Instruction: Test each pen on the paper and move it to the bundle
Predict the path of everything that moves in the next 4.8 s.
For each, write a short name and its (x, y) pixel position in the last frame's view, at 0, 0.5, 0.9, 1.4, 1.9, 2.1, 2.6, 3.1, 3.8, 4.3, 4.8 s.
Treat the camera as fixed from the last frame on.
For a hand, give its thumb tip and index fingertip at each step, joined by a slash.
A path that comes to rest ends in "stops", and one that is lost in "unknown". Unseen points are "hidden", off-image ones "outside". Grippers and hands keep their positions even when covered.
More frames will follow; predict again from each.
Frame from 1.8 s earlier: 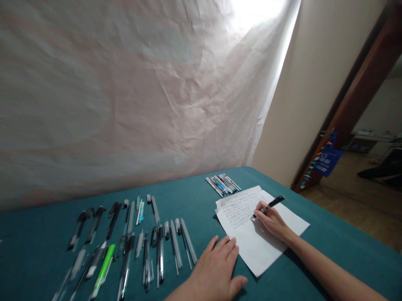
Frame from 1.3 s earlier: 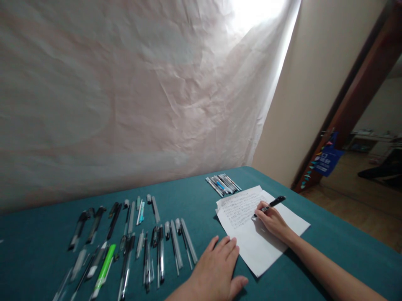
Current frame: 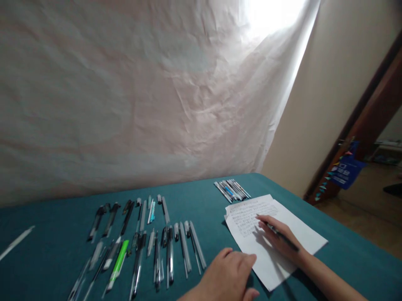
black pen: (278, 233) (238, 233) (234, 233) (224, 225) (241, 183) (240, 185) (241, 188) stops
translucent pen barrel: (198, 244) (198, 244) (198, 244) (198, 244) (198, 244) (198, 244) (198, 244) (198, 244) (207, 231) (202, 238) (198, 245)
thin ink refill: (195, 253) (195, 253) (195, 253) (195, 253) (195, 253) (195, 253) (195, 253) hidden hidden (197, 232) (192, 236)
left hand: (262, 300)/(258, 260) (262, 297)/(255, 261) (256, 289)/(249, 263) (246, 278)/(243, 245) (253, 275)/(240, 242) (243, 263)/(238, 244) (247, 267)/(239, 253) (204, 221)/(204, 238) (189, 233)/(190, 246) (193, 229)/(192, 221) (194, 230)/(194, 231)
right hand: (263, 224)/(258, 221) (233, 233)/(231, 233) (229, 229)/(225, 228) (226, 226)/(225, 232) (239, 182)/(238, 181) stops

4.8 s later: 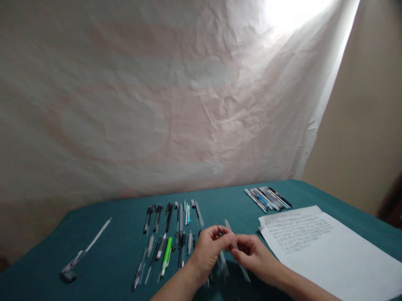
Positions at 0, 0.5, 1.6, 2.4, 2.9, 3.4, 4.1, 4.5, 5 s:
translucent pen barrel: (236, 247) (197, 217) (204, 222) (208, 216) (212, 221) (214, 222) stops
thin ink refill: (228, 239) (230, 243) (228, 241) (208, 216) hidden hidden hidden hidden hidden
left hand: (232, 232)/(231, 234) (191, 212)/(191, 214) (197, 214)/(197, 216) (203, 217)/(204, 215) (207, 221)/(208, 219) (208, 221)/(209, 220) stops
right hand: (230, 252)/(231, 258) (232, 249)/(228, 253) (231, 245)/(228, 251) (230, 243)/(221, 239) (228, 247)/(221, 247) (236, 245)/(228, 246) (238, 229)/(235, 228) stops

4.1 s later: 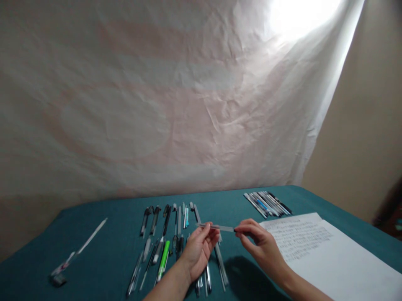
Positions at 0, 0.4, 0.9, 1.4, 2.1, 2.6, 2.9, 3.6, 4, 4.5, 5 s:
left hand: (210, 225)/(210, 224) (211, 227)/(210, 225) (211, 226)/(211, 225) (211, 226)/(212, 225) (211, 226)/(211, 225) (212, 225)/(212, 224) (212, 225)/(212, 224) (212, 225)/(212, 223) (213, 225)/(213, 224) (215, 226)/(216, 223) (216, 226)/(218, 224)
right hand: (240, 234)/(236, 233) (239, 234)/(237, 234) (239, 236)/(238, 236) (240, 236)/(238, 236) (238, 234)/(237, 236) (238, 235)/(239, 247) (238, 237)/(237, 238) (239, 235)/(237, 240) (239, 235)/(237, 241) (242, 232)/(241, 241) (243, 230)/(243, 246)

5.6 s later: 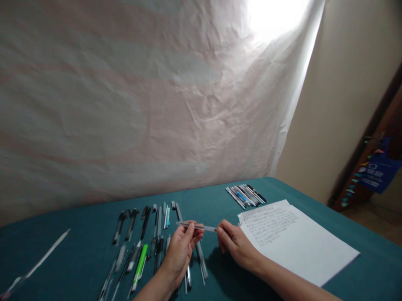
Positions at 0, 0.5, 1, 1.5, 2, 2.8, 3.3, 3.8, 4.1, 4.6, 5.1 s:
translucent pen barrel: (197, 227) (208, 240) (222, 256) (286, 213) (301, 223) (300, 223) (301, 224) (301, 224) (304, 223) (283, 230) (234, 234)
small black pen end plug: hidden (220, 260) (228, 284) (302, 210) (320, 220) (314, 214) (316, 216) (315, 215) (322, 215) (304, 232) (249, 247)
translucent pen cap: hidden hidden hidden (203, 230) (203, 230) (203, 230) (203, 230) (203, 230) (203, 230) (205, 224) (206, 218)
left hand: (195, 226)/(195, 224) (205, 231)/(208, 234) (220, 239)/(223, 251) (268, 289)/(265, 262) outside/(279, 268) outside/(280, 269) outside/(278, 269) (282, 299)/(277, 268) outside/(276, 268) (214, 233)/(214, 233) (206, 232)/(208, 230)
right hand: (219, 229)/(221, 242) (219, 235)/(212, 234) (219, 239)/(210, 234) (269, 214)/(267, 219) (285, 222)/(284, 228) (286, 226)/(291, 233) (287, 226)/(291, 233) (287, 226)/(291, 234) (288, 224)/(292, 232) (267, 231)/(265, 232) (226, 229)/(224, 228)

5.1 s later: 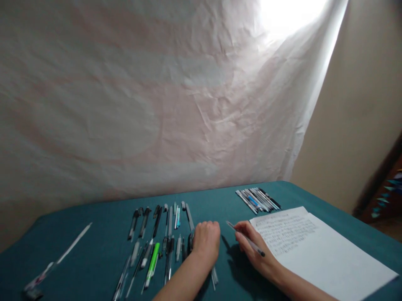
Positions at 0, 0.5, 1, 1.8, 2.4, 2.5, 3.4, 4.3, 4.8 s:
translucent pen barrel: (246, 239) (245, 244) (247, 243) (254, 252) (248, 253) (246, 251) (232, 204) (243, 204) (243, 204)
translucent pen barrel: (214, 274) (214, 274) (214, 274) (214, 274) (214, 274) (214, 274) (214, 274) (214, 274) (224, 257)
thin ink refill: (210, 262) (210, 262) (210, 262) (210, 262) (210, 262) (210, 262) (210, 262) (210, 262) (217, 248)
small black pen end plug: (263, 254) (267, 272) (268, 269) (272, 281) (266, 279) (263, 278) hidden hidden hidden
translucent pen cap: (217, 221) (219, 215) (225, 219) (233, 226) (229, 226) (225, 223) (220, 195) (236, 195) (236, 195)
left hand: (216, 234)/(219, 233) (221, 213)/(220, 212) (224, 214)/(223, 215) (232, 221)/(230, 221) (231, 223)/(227, 221) (229, 222)/(224, 218) (202, 208)/(201, 204) (208, 210)/(210, 209) (218, 241)/(219, 238)
right hand: (238, 233)/(235, 232) (245, 249)/(238, 238) (245, 247)/(238, 240) (246, 250)/(240, 253) (242, 246)/(236, 251) (240, 248)/(233, 250) (239, 209)/(242, 213) (214, 240)/(217, 237) (220, 249)/(219, 240)

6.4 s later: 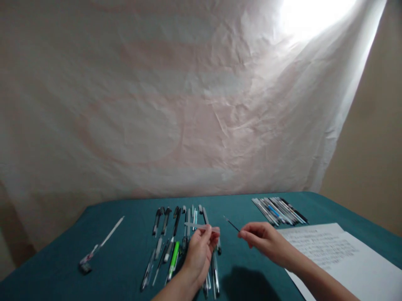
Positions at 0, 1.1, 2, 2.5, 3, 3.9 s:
translucent pen barrel: (202, 227) (211, 234) (207, 233) (206, 234) (209, 236) (209, 236)
small black pen end plug: hidden hidden hidden (228, 247) (231, 236) (230, 238)
left hand: (212, 227)/(213, 228) (219, 234)/(219, 234) (214, 233)/(212, 231) (215, 233)/(213, 231) (218, 235)/(216, 232) (221, 237)/(218, 234)
right hand: (241, 233)/(243, 241) (251, 217)/(236, 219) (227, 262)/(220, 260) (231, 251)/(226, 249) (235, 239)/(233, 237) (234, 242)/(232, 241)

